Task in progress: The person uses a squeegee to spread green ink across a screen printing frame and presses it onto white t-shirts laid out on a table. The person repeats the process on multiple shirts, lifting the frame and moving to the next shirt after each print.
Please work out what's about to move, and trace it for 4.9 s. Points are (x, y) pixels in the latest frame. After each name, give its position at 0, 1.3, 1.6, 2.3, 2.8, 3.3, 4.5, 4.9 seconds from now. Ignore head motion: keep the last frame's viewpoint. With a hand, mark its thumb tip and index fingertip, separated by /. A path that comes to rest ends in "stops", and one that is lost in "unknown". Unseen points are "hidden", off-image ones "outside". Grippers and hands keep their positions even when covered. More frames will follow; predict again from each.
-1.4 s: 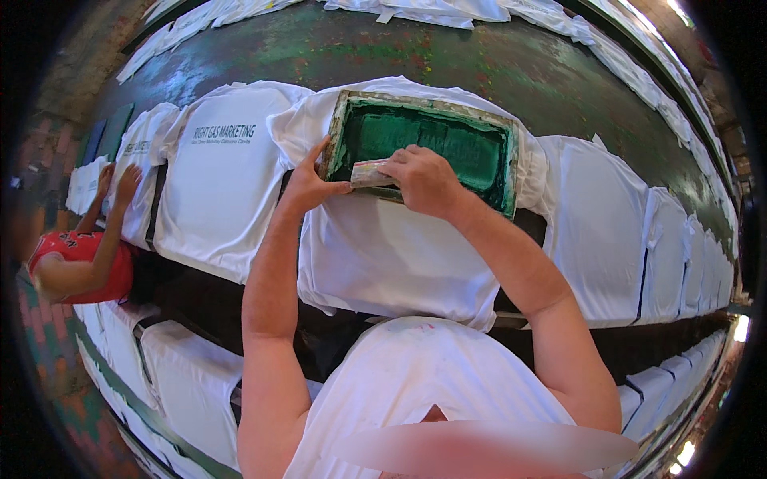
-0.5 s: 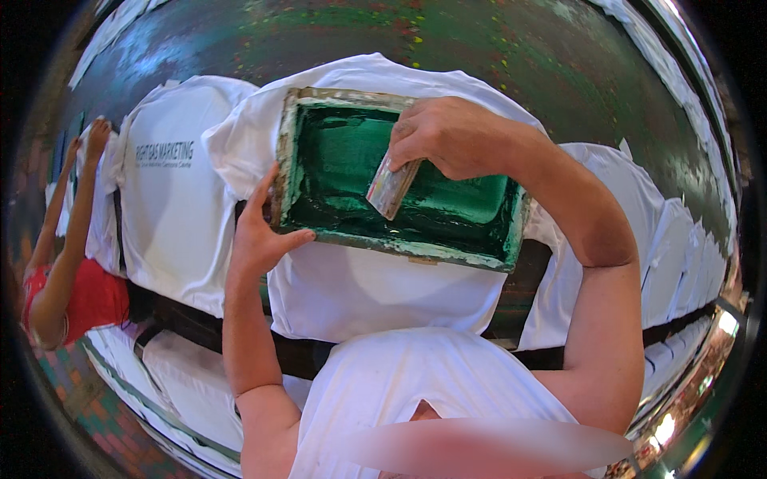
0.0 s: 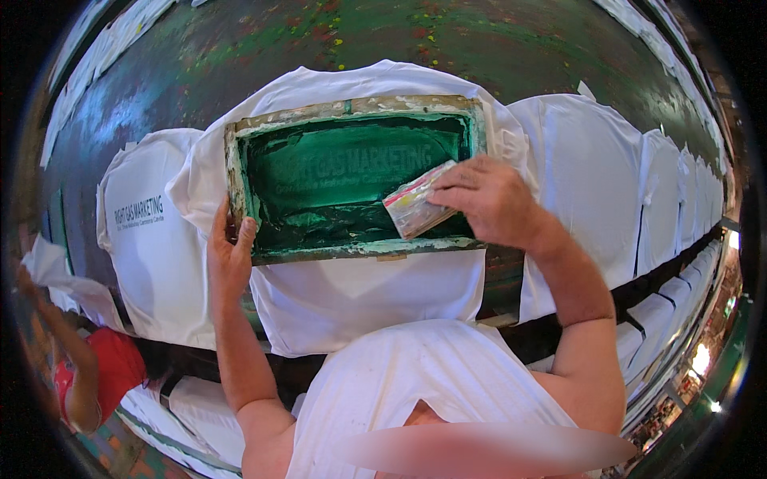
wooden screen printing frame with green ink: (357, 177) (459, 176) (551, 197) (587, 199) (580, 179) (578, 181) (581, 175) (576, 173)
paint-stained squeegee: (422, 200) (628, 223) stops
left hand: (254, 220)/(231, 192) (312, 211)/(309, 206) (445, 234)/(434, 223) (530, 223)/(518, 203) (532, 203)/(516, 183) (533, 202)/(516, 180) (523, 194)/(510, 173) (517, 185)/(497, 162)
right hand: (458, 204)/(436, 198) (568, 202)/(559, 173) (615, 217)/(608, 194) (635, 216)/(629, 199) (630, 200)/(624, 187) (628, 199)/(625, 187) (631, 192)/(628, 179) (626, 190)/(623, 178)

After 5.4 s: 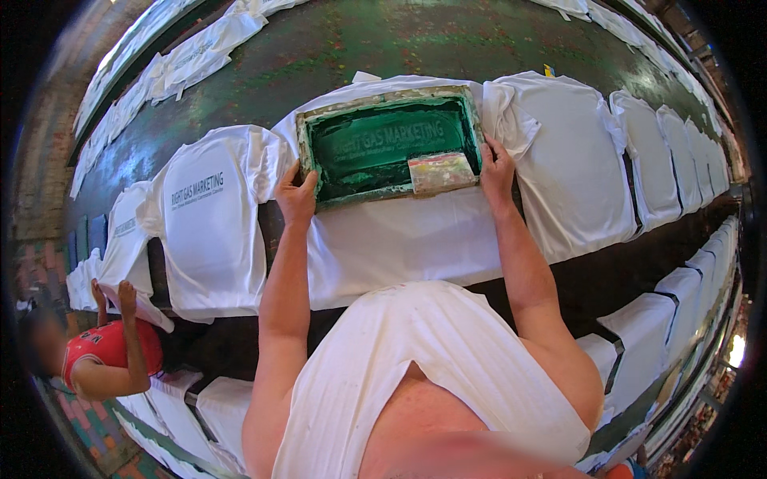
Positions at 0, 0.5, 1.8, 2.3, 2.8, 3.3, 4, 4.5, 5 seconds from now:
paint-stained squeegee: (441, 174) (441, 174) (421, 166) (341, 124) (387, 160) (422, 163) (426, 154) (330, 120) (354, 148)
left hand: (314, 172)/(300, 159) (313, 169)/(302, 157) (352, 196)/(310, 162) (348, 191)/(307, 160) (337, 196)/(300, 165) (336, 204)/(297, 169) (342, 206)/(302, 171) (350, 203)/(307, 166) (348, 206)/(306, 168)
right hand: (484, 143)/(484, 134) (481, 141)/(482, 133) (452, 162)/(437, 156) (370, 122)/(350, 115) (413, 155)/(393, 150) (438, 174)/(421, 168) (456, 168)/(435, 158) (364, 118)/(347, 113) (381, 133)/(365, 142)

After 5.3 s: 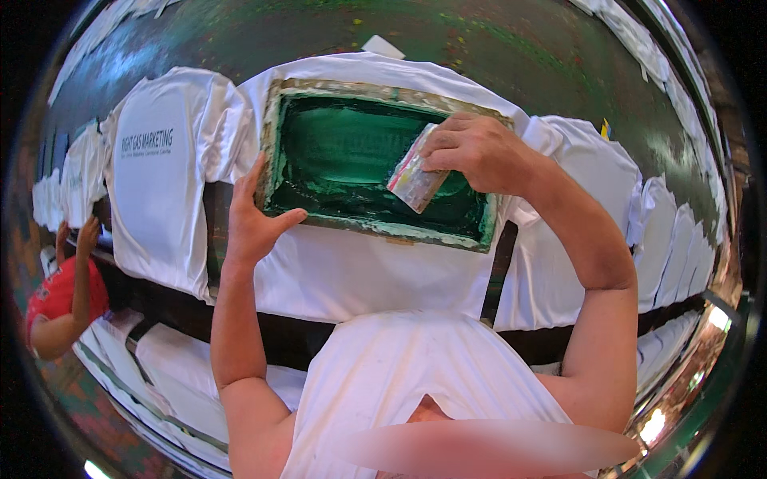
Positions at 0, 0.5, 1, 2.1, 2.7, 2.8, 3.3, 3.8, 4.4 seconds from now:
wooden screen printing frame with green ink: (383, 162) (384, 159) (377, 158) (382, 154) (391, 162) (391, 162) (135, 154) (146, 164) (347, 171)
paint-stained squeegee: (419, 169) (417, 206) (311, 124) (424, 219) (657, 273) stops
left hand: (300, 215)/(263, 153) (300, 212)/(263, 152) (311, 211)/(271, 150) (281, 151)/(271, 141) (267, 186)/(259, 166) (259, 199)/(253, 177) (129, 280)/(131, 258) (181, 288)/(146, 282) (267, 337)/(242, 299)
right hand: (453, 162)/(431, 164) (451, 222)/(436, 207) (346, 124)/(321, 116) (443, 249)/(441, 225) (533, 205)/(523, 168) (560, 199)/(530, 158) (540, 178)/(551, 167) (506, 142)/(510, 121) (560, 209)/(556, 191)

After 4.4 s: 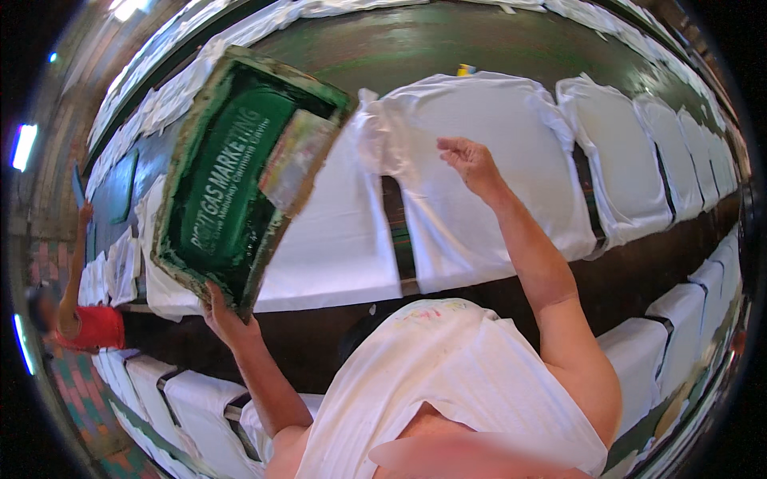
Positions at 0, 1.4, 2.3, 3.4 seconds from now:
wooden screen printing frame with green ink: (246, 180) (420, 146) (482, 153) (477, 161)
left hand: (205, 279)/(204, 271) (344, 200)/(330, 196) (418, 177)/(403, 169) (378, 159)/(350, 141)
right hand: (442, 151)/(436, 141) (555, 139)/(552, 119) (572, 163)/(564, 155) (569, 155)/(565, 149)

